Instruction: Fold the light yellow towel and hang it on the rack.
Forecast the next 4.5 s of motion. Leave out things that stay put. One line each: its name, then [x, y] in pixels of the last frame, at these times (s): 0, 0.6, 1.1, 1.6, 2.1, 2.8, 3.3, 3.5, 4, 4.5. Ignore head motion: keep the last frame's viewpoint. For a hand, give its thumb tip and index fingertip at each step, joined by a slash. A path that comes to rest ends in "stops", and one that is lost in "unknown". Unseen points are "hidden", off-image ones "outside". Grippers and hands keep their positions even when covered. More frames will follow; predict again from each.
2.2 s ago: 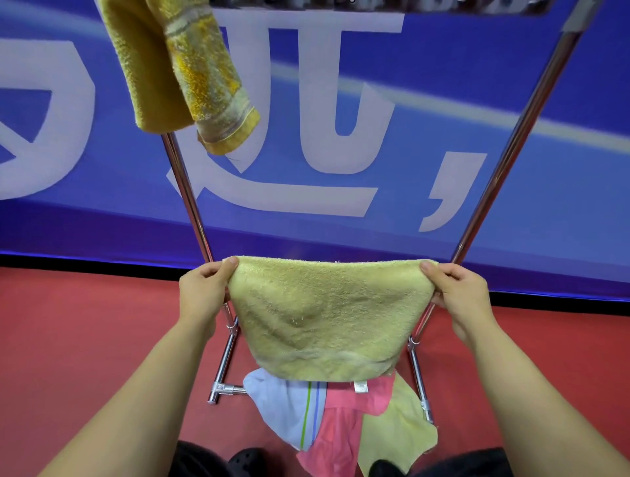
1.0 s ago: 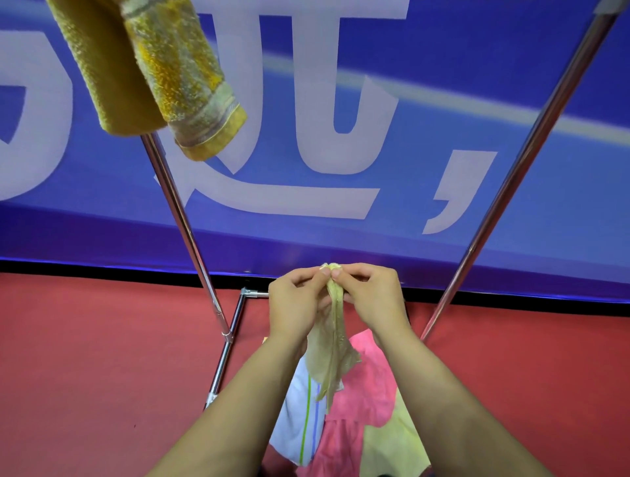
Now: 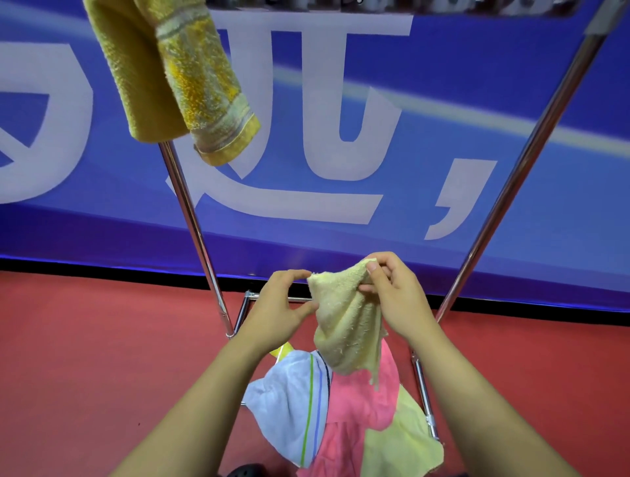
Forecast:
light yellow towel: [346, 317] [346, 317] [342, 312] [349, 329] [359, 323] [354, 340] [320, 353] [323, 350] [324, 355] [323, 340]
left hand: [316, 303]/[310, 275] [320, 316]/[302, 320] [312, 286]/[298, 298] [313, 288]/[312, 286] [331, 320]/[342, 295] [329, 330]/[330, 293] [332, 323]/[321, 292] [332, 324]/[321, 293] [307, 335]/[311, 299] [320, 300]/[304, 287]
right hand: [371, 263]/[362, 267] [382, 258]/[374, 264] [393, 260]/[383, 264] [396, 260]/[387, 262] [400, 263]/[391, 265] [370, 279]/[364, 283] [334, 308]/[328, 306] [330, 310]/[324, 309] [316, 328]/[319, 307] [335, 300]/[334, 295]

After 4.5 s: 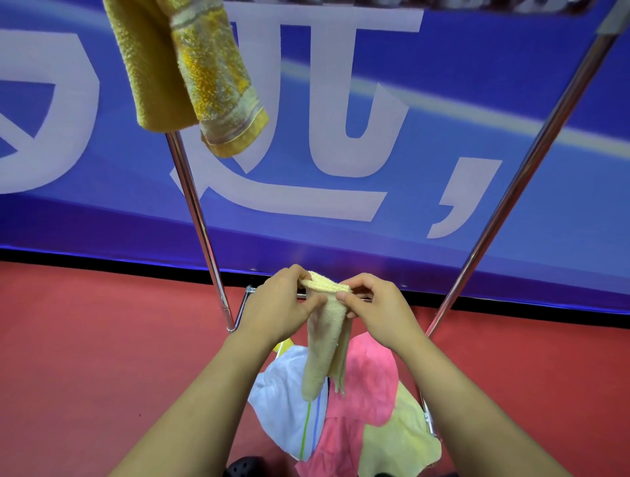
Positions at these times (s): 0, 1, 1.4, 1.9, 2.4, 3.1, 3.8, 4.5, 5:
light yellow towel: [327, 334] [335, 325] [329, 324] [323, 324] [326, 294] [335, 280] [319, 336] [357, 327] [359, 330]
left hand: [325, 295]/[309, 281] [351, 275]/[350, 264] [341, 267]/[344, 261] [337, 259]/[338, 257] [339, 227]/[339, 228] [349, 212]/[350, 211] [291, 254]/[286, 259] [325, 250]/[366, 277] [377, 299]/[373, 286]
right hand: [340, 295]/[339, 290] [353, 263]/[348, 253] [334, 286]/[350, 243] [312, 307]/[317, 296] [314, 343]/[316, 331] [318, 333]/[321, 317] [325, 332]/[326, 268] [367, 274]/[362, 234] [360, 273]/[359, 236]

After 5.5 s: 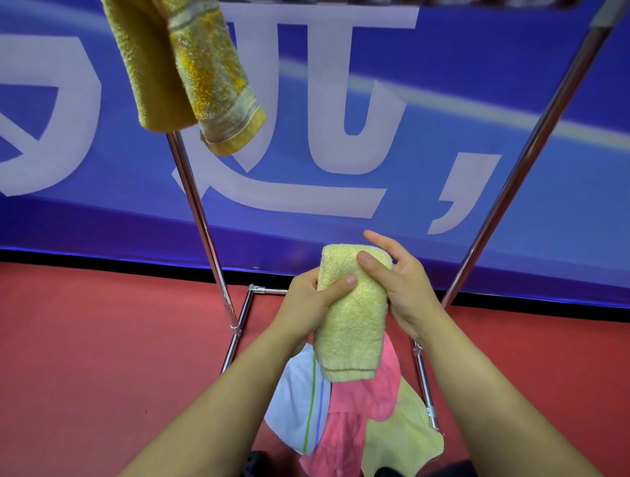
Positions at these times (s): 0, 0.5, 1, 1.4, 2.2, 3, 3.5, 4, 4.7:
light yellow towel: [352, 313] [343, 337] [363, 323] [361, 319] [339, 286] [324, 115] outside [262, 16] [270, 71]
left hand: [356, 277]/[357, 274] [358, 301]/[360, 297] [375, 352]/[379, 321] [375, 331]/[376, 305] [350, 305]/[358, 277] [267, 100]/[289, 124] outside outside/[216, 8] [260, 114]/[279, 105]
right hand: [360, 256]/[362, 233] [346, 280]/[348, 275] [369, 261]/[372, 258] [363, 265]/[365, 259] [340, 271]/[332, 269] [371, 115]/[353, 104] outside outside [285, 126]/[296, 76]

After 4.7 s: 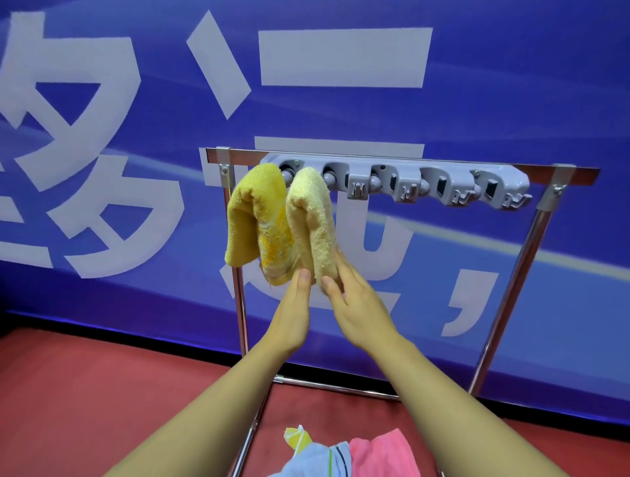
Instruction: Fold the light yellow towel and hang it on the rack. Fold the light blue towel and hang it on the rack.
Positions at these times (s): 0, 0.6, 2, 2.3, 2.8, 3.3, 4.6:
light blue striped towel: [318, 462] [318, 462] [348, 434] [373, 424] outside [342, 418] [364, 435]
left hand: [309, 268]/[319, 254] [329, 423]/[327, 408] outside/[327, 410] [379, 469]/[379, 444] [380, 412]/[379, 414] [344, 379]/[343, 385] [299, 375]/[292, 374]
right hand: [324, 274]/[332, 240] [366, 434]/[366, 412] [338, 417]/[333, 409] [358, 358]/[351, 347] [370, 346]/[387, 315] [348, 411]/[352, 407] [428, 394]/[434, 389]

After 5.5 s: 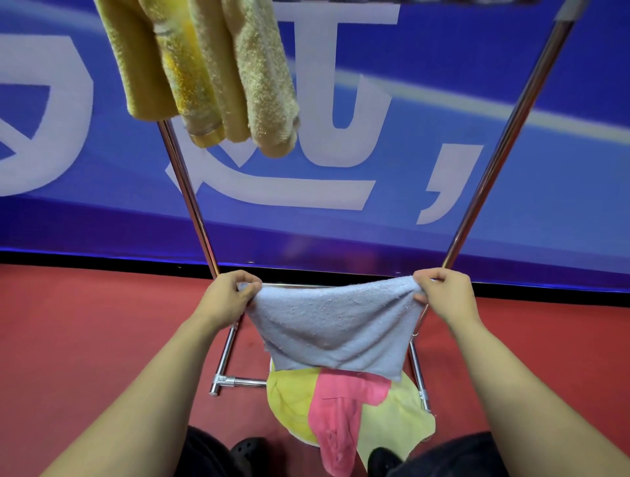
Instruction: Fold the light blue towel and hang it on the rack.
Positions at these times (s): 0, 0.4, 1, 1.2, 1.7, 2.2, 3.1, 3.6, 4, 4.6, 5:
light blue striped towel: [335, 325] [331, 330] [333, 331] [330, 330] [329, 324] [328, 309] [327, 307] [330, 326] [328, 308] [326, 321] [330, 312]
left hand: [257, 284]/[259, 287] [262, 306]/[262, 309] [257, 295]/[255, 298] [254, 289]/[252, 293] [253, 293]/[251, 294] [245, 265]/[242, 271] [247, 264]/[247, 270] [291, 267]/[297, 270] [319, 261]/[321, 260] [323, 261]/[326, 262] [313, 246]/[334, 257]
right hand: [419, 280]/[414, 281] [415, 288]/[412, 291] [417, 291]/[415, 290] [412, 293]/[412, 287] [410, 299]/[410, 299] [416, 267]/[420, 276] [417, 262]/[414, 266] [367, 262]/[365, 265] [341, 260]/[336, 261] [331, 257]/[326, 259] [329, 259]/[328, 255]

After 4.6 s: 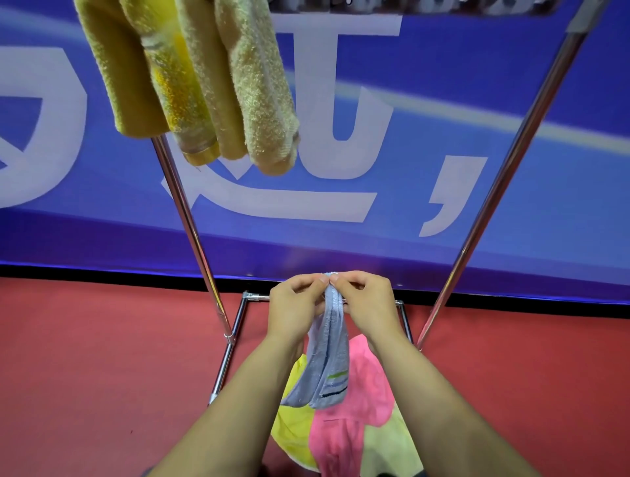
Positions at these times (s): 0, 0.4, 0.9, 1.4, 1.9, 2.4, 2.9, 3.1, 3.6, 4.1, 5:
light blue striped towel: [328, 346] [332, 337] [344, 318] [353, 319] [354, 318] [340, 322] [360, 323] [372, 326] [373, 333] [352, 338] [328, 348]
left hand: [324, 281]/[328, 282] [314, 266]/[336, 277] [310, 298]/[313, 282] [327, 319]/[327, 311] [313, 287]/[299, 292] [316, 282]/[309, 262] [325, 305]/[332, 289] [339, 326]/[361, 290] [346, 352]/[370, 316] [331, 328]/[325, 295] [330, 319]/[323, 302]
right hand: [333, 277]/[328, 279] [330, 279]/[330, 275] [368, 261]/[361, 267] [374, 255]/[367, 259] [394, 258]/[387, 259] [395, 258]/[389, 258] [403, 260]/[395, 261] [401, 262]/[392, 262] [388, 267]/[382, 268] [362, 277]/[358, 281] [329, 305]/[322, 303]

